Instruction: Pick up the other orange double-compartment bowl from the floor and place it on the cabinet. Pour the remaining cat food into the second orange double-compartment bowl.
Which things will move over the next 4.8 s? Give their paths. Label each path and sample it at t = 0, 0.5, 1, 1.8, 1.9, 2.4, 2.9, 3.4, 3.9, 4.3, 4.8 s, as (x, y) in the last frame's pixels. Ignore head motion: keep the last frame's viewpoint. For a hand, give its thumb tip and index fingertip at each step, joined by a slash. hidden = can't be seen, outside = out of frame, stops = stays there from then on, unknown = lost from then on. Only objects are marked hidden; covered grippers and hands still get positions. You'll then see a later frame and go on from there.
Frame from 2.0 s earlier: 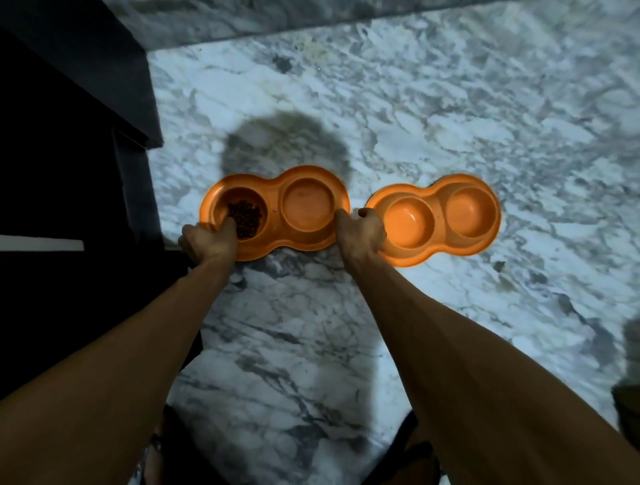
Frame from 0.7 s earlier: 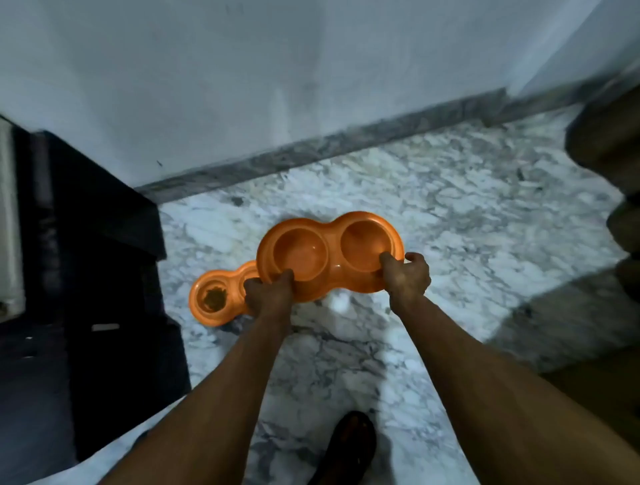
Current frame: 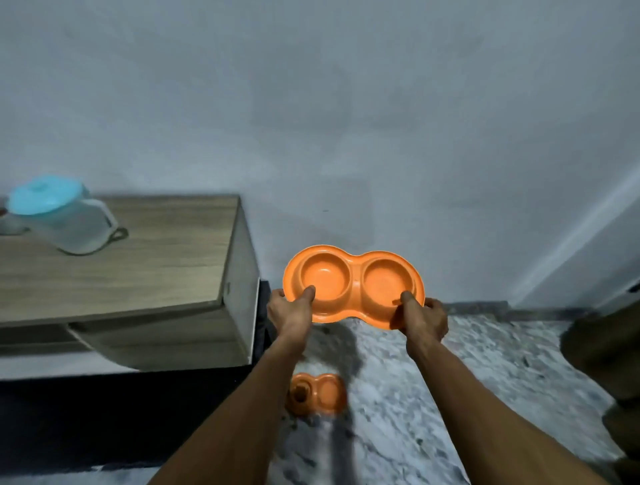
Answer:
orange double pet bowl: (354, 286) (126, 296) outside outside outside outside stops
clear plastic container: (10, 224) (10, 224) (10, 224) (10, 224) (10, 224) (10, 224) (10, 224) (10, 224) (5, 215) outside outside
left hand: (313, 284)/(292, 293) (56, 305)/(39, 314) outside outside outside outside outside outside outside outside outside
right hand: (403, 294)/(416, 299) (181, 294)/(217, 296) (28, 288)/(71, 289) outside/(31, 270) outside/(33, 270) (5, 262)/(39, 273) (9, 258)/(46, 271) outside/(11, 221) (1, 210)/(22, 218) outside outside

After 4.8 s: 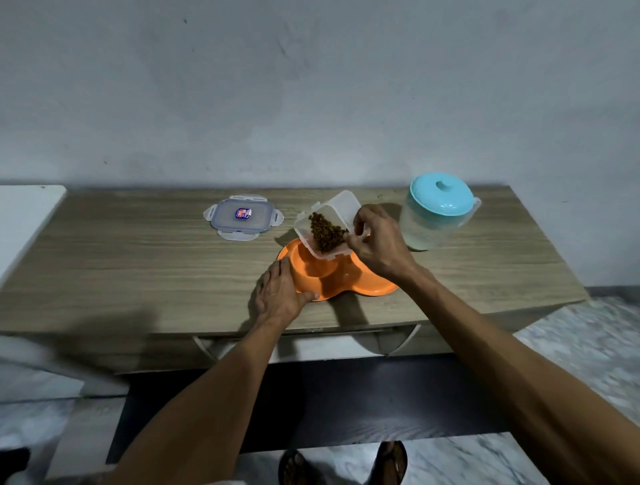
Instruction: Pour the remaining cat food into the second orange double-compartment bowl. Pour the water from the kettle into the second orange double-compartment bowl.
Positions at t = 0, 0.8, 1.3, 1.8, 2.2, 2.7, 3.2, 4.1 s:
clear plastic container: (329, 225) (322, 234) (320, 232) (332, 207) (324, 202) (320, 208) stops
left hand: (318, 294)/(283, 255) (317, 295)/(285, 256) (317, 294)/(285, 258) (319, 295)/(284, 256) (318, 294)/(283, 254) (318, 294)/(283, 253) (351, 275)/(315, 234) (376, 276)/(345, 243)
right hand: (349, 238)/(359, 234) (340, 262)/(346, 249) (339, 259)/(344, 245) (358, 204)/(369, 206) (350, 201)/(355, 203) (348, 208)/(350, 212) (407, 174)/(399, 179) (467, 191)/(462, 202)

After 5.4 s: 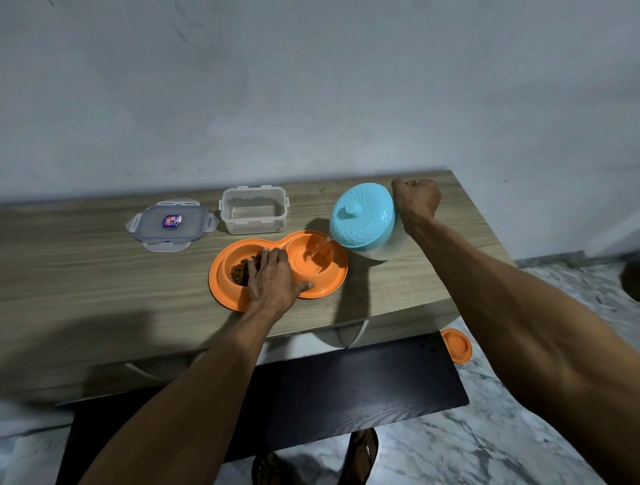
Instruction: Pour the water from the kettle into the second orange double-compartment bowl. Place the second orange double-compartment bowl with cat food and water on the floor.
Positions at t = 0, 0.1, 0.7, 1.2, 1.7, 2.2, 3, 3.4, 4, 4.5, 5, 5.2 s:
orange double pet bowl: (279, 269) (279, 269) (279, 269) (279, 269) (279, 269) (279, 269) (279, 269) (279, 269) (279, 269) (279, 269) (291, 281) (323, 288)
water pitcher with blue lid: (366, 221) (367, 220) (367, 217) (367, 216) (368, 215) (367, 215) (366, 206) stops
left hand: (313, 280)/(282, 246) (312, 280)/(282, 247) (314, 280)/(282, 247) (313, 280)/(282, 247) (314, 280)/(282, 247) (313, 280)/(283, 249) (313, 280)/(282, 245) (313, 279)/(281, 246) (304, 263)/(271, 235) (240, 271)/(212, 279) (247, 283)/(231, 295) (277, 289)/(258, 295)
right hand: (398, 183)/(400, 196) (398, 183)/(401, 196) (397, 179)/(399, 193) (398, 177)/(397, 190) (397, 176)/(399, 189) (397, 178)/(399, 190) (397, 189)/(401, 192) (389, 186)/(392, 188) (432, 205)/(413, 213) (328, 247)/(344, 260) (338, 269)/(355, 277) (375, 279)/(386, 287)

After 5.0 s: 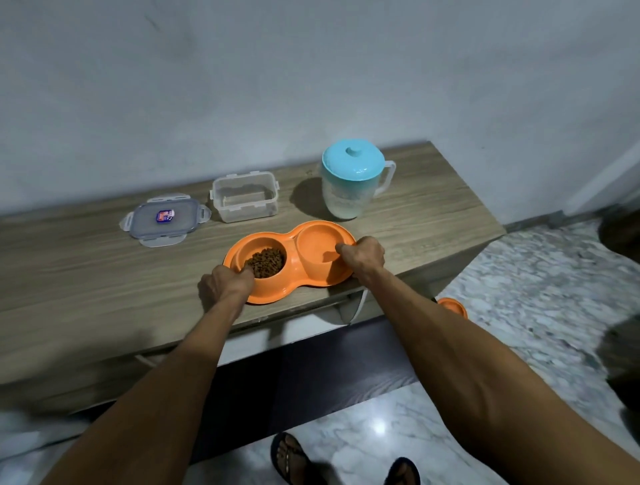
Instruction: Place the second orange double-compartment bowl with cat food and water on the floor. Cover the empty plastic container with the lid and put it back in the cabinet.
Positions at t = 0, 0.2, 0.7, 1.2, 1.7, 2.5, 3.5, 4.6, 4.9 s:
orange double pet bowl: (290, 260) (322, 263) (497, 273) (637, 255) (603, 242) (508, 293) (494, 304) (491, 309) (491, 309)
left hand: (249, 265)/(234, 280) (278, 267)/(260, 276) (455, 271)/(427, 278) (590, 246)/(559, 253) (572, 237)/(549, 244) (495, 296)/(482, 302) (483, 309)/(478, 313) (576, 223)/(565, 236) (559, 236)/(536, 247)
right hand: (334, 243)/(351, 250) (370, 248)/(381, 256) (558, 266)/(561, 277) outside outside (529, 289)/(532, 288) (513, 303)/(515, 302) (597, 216)/(590, 221) (585, 224)/(572, 227)

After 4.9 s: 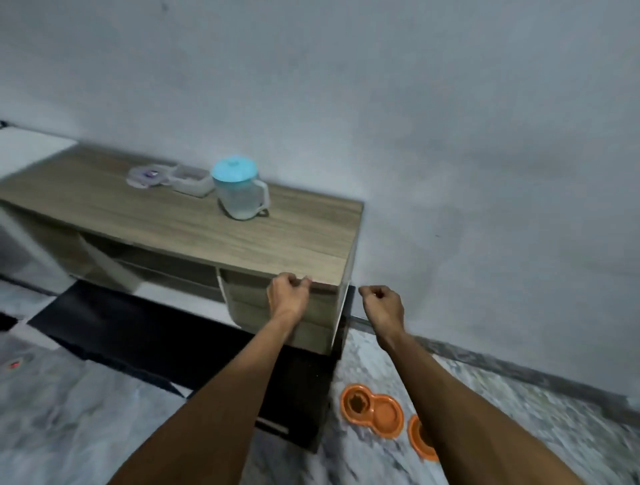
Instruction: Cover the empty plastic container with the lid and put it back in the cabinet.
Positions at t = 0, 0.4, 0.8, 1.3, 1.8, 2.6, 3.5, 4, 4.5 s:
clip-on container lid with label: (149, 176) (149, 176) (149, 176) (149, 176) (149, 176) (152, 175) (145, 166) (179, 152) (194, 172)
left hand: (308, 275)/(299, 281) (177, 242)/(177, 249) (122, 198)/(125, 206) (111, 167)/(115, 177) (136, 166)/(126, 170) (148, 180)/(129, 165) (136, 155)/(131, 151) (165, 145)/(161, 139) (184, 159)/(182, 157)
right hand: (362, 289)/(362, 292) (234, 240)/(235, 246) (177, 199)/(179, 203) (177, 170)/(180, 175) (194, 171)/(206, 177) (199, 182)/(209, 183) (200, 182)/(210, 184) (204, 163)/(207, 173) (203, 174)/(209, 178)

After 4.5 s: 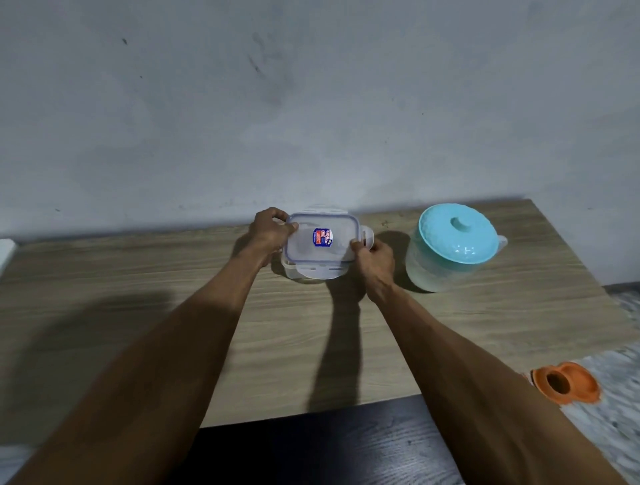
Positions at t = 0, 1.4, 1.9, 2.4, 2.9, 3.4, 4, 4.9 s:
clear plastic container: (322, 254) (310, 257) (312, 256) (316, 254) (317, 255) (325, 285) (339, 461) (257, 400)
clip-on container lid with label: (322, 239) (311, 246) (314, 244) (317, 242) (318, 242) (325, 269) (338, 448) (256, 391)
left hand: (296, 223)/(290, 221) (297, 249)/(281, 238) (297, 249)/(272, 236) (294, 248)/(273, 242) (294, 247)/(286, 255) (296, 278)/(285, 299) (291, 479)/outside (240, 423)/(222, 405)
right hand: (355, 242)/(355, 242) (321, 278)/(307, 217) (306, 253)/(335, 215) (335, 241)/(339, 245) (337, 240)/(344, 244) (352, 272)/(354, 272) (385, 459)/(381, 433) (279, 403)/(283, 397)

